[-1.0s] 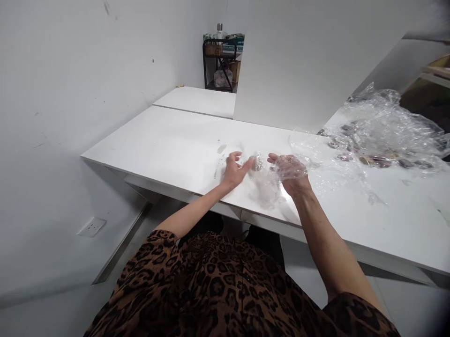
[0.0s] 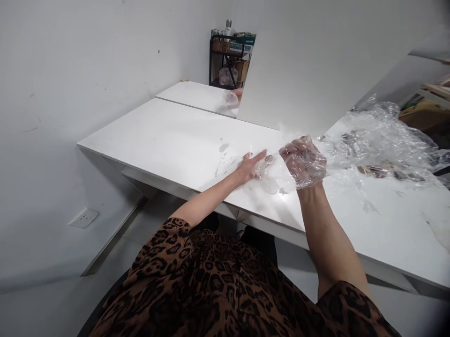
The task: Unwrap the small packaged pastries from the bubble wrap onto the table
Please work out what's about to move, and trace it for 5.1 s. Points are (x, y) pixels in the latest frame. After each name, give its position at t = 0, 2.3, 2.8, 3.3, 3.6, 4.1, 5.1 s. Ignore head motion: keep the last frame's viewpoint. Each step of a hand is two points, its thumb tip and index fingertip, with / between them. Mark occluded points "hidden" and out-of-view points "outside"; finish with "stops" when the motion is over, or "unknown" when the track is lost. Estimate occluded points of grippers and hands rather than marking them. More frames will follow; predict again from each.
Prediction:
clear plastic wrap with small pastries: (229, 101) (229, 101) (229, 101) (249, 116) (270, 154) (266, 154) (257, 171)

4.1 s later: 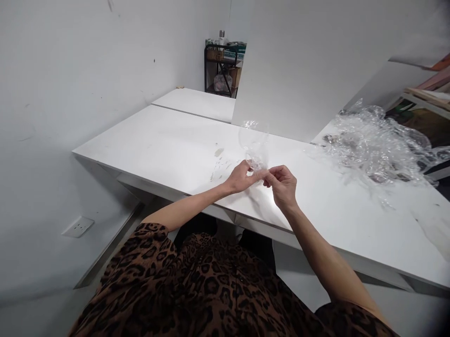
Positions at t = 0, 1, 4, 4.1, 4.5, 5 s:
clear plastic wrap with small pastries: (257, 159) (249, 175) (258, 185) (259, 186) (259, 186) (262, 192)
left hand: (265, 171)/(259, 172) (231, 134)/(238, 145) (250, 168)/(245, 157) (249, 169)/(246, 159) (254, 161)/(252, 164) (248, 165)/(250, 163)
right hand: (264, 171)/(270, 174) (260, 170)/(261, 171) (270, 168)/(277, 168) (274, 167)/(280, 170) (262, 170)/(269, 174) (268, 154)/(271, 161)

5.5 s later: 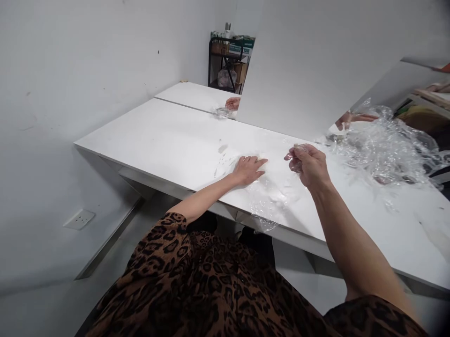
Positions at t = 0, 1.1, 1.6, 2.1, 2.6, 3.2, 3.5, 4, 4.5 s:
clear plastic wrap with small pastries: (271, 187) (284, 147) hidden hidden hidden hidden hidden hidden hidden
clear plastic wrap sheet: (223, 112) (223, 112) (231, 110) (240, 113) (262, 155) (273, 169) (268, 170) (285, 181) (269, 177)
small brown packaged pastries: hidden hidden hidden hidden hidden (265, 165) (263, 161) (274, 177) (256, 172)
left hand: (264, 171)/(266, 160) (231, 125)/(232, 124) (227, 113)/(224, 109) (225, 116)/(226, 118) (247, 157)/(246, 159) (249, 160)/(248, 165) (246, 159)/(247, 164) (266, 170)/(260, 171) (244, 138)/(241, 146)
right hand: (292, 143)/(294, 151) (275, 152)/(272, 149) unknown

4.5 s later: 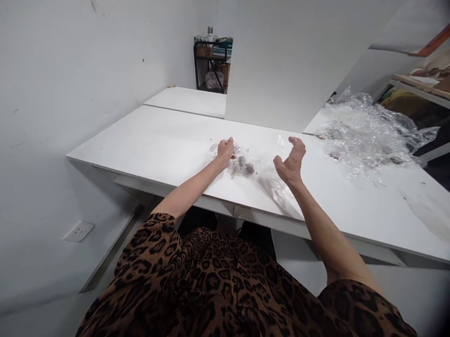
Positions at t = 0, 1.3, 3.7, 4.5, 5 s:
clear plastic wrap sheet: (255, 168) (265, 176) (347, 151) (333, 123) (333, 123)
small brown packaged pastries: (247, 167) (261, 159) (278, 147) (294, 146) (294, 147)
left hand: (233, 136)/(230, 144) (262, 158)/(255, 152) (279, 136)/(279, 142) (297, 136)/(295, 141) (299, 136)/(297, 142)
right hand: (271, 154)/(286, 138) (266, 115)/(273, 124) (370, 144)/(409, 140) (321, 138)/(326, 133) (395, 147)/(401, 150)

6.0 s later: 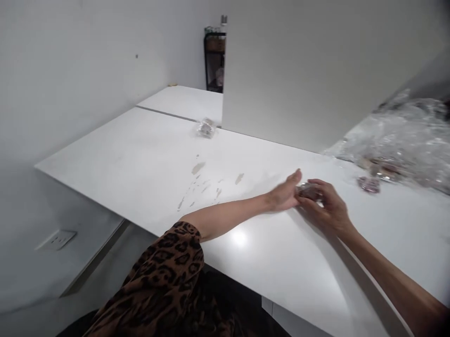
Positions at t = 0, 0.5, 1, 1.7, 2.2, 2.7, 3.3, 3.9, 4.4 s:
small brown packaged pastries: (309, 192) (327, 178) (345, 163) hidden hidden hidden hidden hidden hidden
clear plastic wrap with small pastries: (206, 128) (206, 128) (211, 132) (234, 194) (233, 216) (237, 223) (234, 241) (244, 230) (215, 224)
left hand: (306, 168)/(313, 174) (229, 129)/(224, 123) (205, 127)/(201, 132) (220, 178)/(221, 187) (228, 198)/(216, 202) (224, 201)/(224, 201) (218, 223)/(211, 226) (216, 221)/(221, 222) (210, 197)/(219, 209)

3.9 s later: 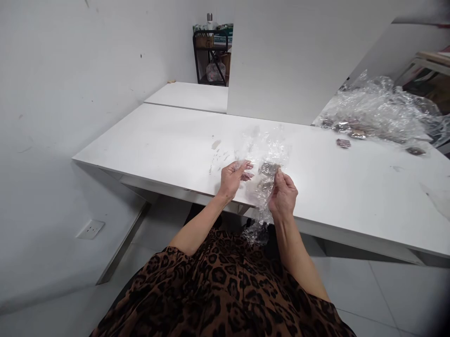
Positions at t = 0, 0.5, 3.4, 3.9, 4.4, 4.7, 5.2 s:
clear plastic wrap with small pastries: (264, 174) (246, 171) hidden hidden hidden hidden hidden
left hand: (250, 161)/(251, 166) (248, 140)/(254, 149) (265, 184)/(267, 169) (230, 173)/(229, 169) (226, 172)/(227, 170) (221, 149)/(221, 144) (216, 124)/(211, 121)
right hand: (275, 173)/(275, 174) (260, 173)/(265, 164) unknown

